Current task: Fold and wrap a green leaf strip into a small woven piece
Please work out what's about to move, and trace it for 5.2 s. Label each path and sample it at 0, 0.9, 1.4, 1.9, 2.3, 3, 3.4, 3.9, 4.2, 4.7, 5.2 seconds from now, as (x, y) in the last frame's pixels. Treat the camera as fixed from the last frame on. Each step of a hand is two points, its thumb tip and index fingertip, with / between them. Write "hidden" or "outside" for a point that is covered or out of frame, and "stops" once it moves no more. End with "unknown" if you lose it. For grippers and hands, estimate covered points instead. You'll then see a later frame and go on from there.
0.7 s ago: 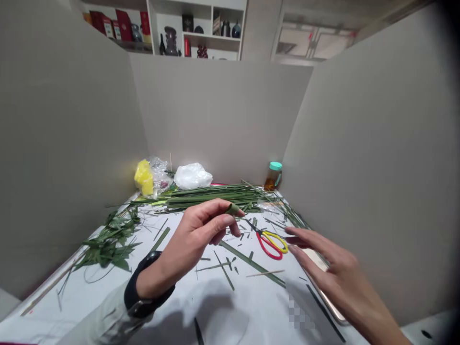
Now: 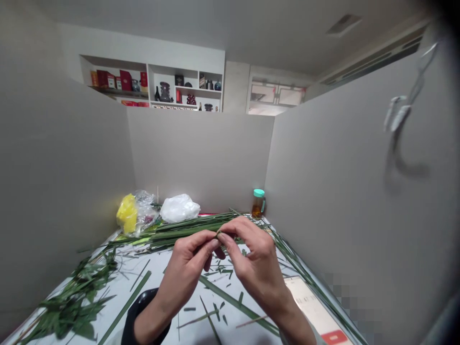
folded green leaf strip: (218, 237) (226, 223) (225, 226) (226, 228) (230, 232) (222, 246) (223, 252) (227, 249) (228, 252) (224, 247) (224, 238)
left hand: (223, 239)/(221, 254) (219, 228)/(217, 235) (221, 231)/(220, 242) (221, 235)/(218, 250) (225, 242)/(222, 264) (228, 248)/(226, 269) (228, 254)/(223, 280) (232, 255)/(215, 283) (231, 248)/(237, 270) (227, 248)/(229, 265) (222, 242)/(225, 258)
right hand: (225, 233)/(220, 241) (236, 213)/(235, 219) (240, 218)/(233, 222) (235, 214)/(228, 219) (238, 213)/(232, 219) (231, 229)/(222, 230) (227, 235)/(222, 230) (229, 233)/(226, 233) (228, 231)/(230, 233) (227, 229)/(230, 236) (227, 227)/(229, 237)

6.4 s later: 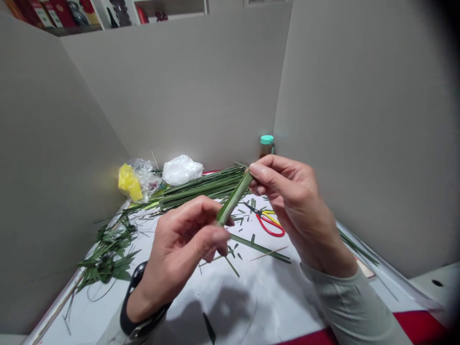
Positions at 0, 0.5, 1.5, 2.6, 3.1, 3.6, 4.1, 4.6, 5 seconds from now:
folded green leaf strip: (234, 199) (234, 200) (239, 187) (239, 200) (236, 203) (238, 186) (230, 184) (234, 192) (234, 198)
left hand: (228, 223)/(231, 229) (234, 227)/(231, 188) (231, 213)/(227, 203) (242, 243)/(241, 229) (246, 245)/(240, 241) (232, 218)/(240, 223) (223, 206)/(223, 197) (224, 212)/(230, 213) (229, 216)/(226, 220)
right hand: (248, 164)/(251, 180) (246, 166)/(250, 182) (247, 163)/(238, 169) (240, 181)/(234, 195) (228, 189)/(229, 199) (230, 188)/(231, 193) (225, 180)/(220, 187) (233, 176)/(226, 186) (238, 171)/(231, 181)

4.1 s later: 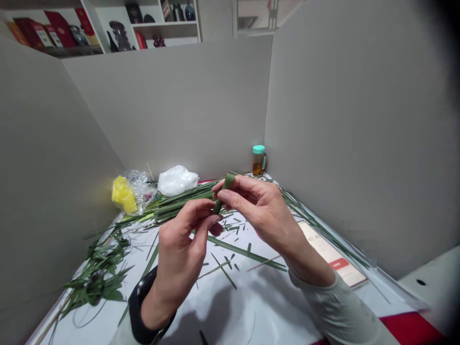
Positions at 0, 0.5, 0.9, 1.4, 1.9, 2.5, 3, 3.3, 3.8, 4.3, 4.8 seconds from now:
folded green leaf strip: (223, 195) (226, 202) (227, 208) (218, 206) (216, 205) (213, 209) (212, 217) (211, 215) (211, 212) (218, 209) (224, 201)
left hand: (217, 216)/(217, 207) (218, 222)/(224, 222) (222, 225)/(220, 229) (223, 208)/(229, 226) (216, 206)/(221, 228) (206, 218)/(216, 241) (202, 215)/(216, 245) (203, 215)/(215, 242) (213, 222)/(220, 213) (218, 215)/(222, 231) (225, 210)/(223, 235)
right hand: (218, 191)/(214, 198) (225, 187)/(219, 197) (230, 183)/(223, 192) (214, 191)/(211, 204) (216, 193)/(211, 206) (209, 215)/(201, 200) (214, 214)/(209, 214) (213, 214)/(202, 211) (216, 206)/(207, 204) (218, 198)/(217, 206) (229, 183)/(227, 191)

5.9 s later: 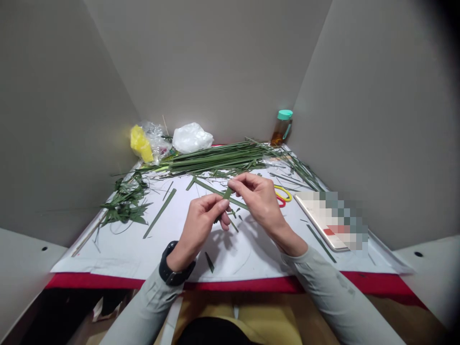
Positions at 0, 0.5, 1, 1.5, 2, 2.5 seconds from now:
folded green leaf strip: (226, 196) (224, 207) (218, 225) (216, 220) (227, 205) (225, 208)
left hand: (231, 200)/(230, 214) (223, 213)/(225, 226) (229, 209)/(224, 217) (227, 204)/(220, 211) (226, 211)/(219, 223) (227, 201)/(228, 203)
right hand: (229, 180)/(230, 188) (228, 191)/(228, 198) (226, 200)/(225, 208) (222, 199)/(223, 204) (233, 191)/(236, 197) (232, 190)/(234, 196)

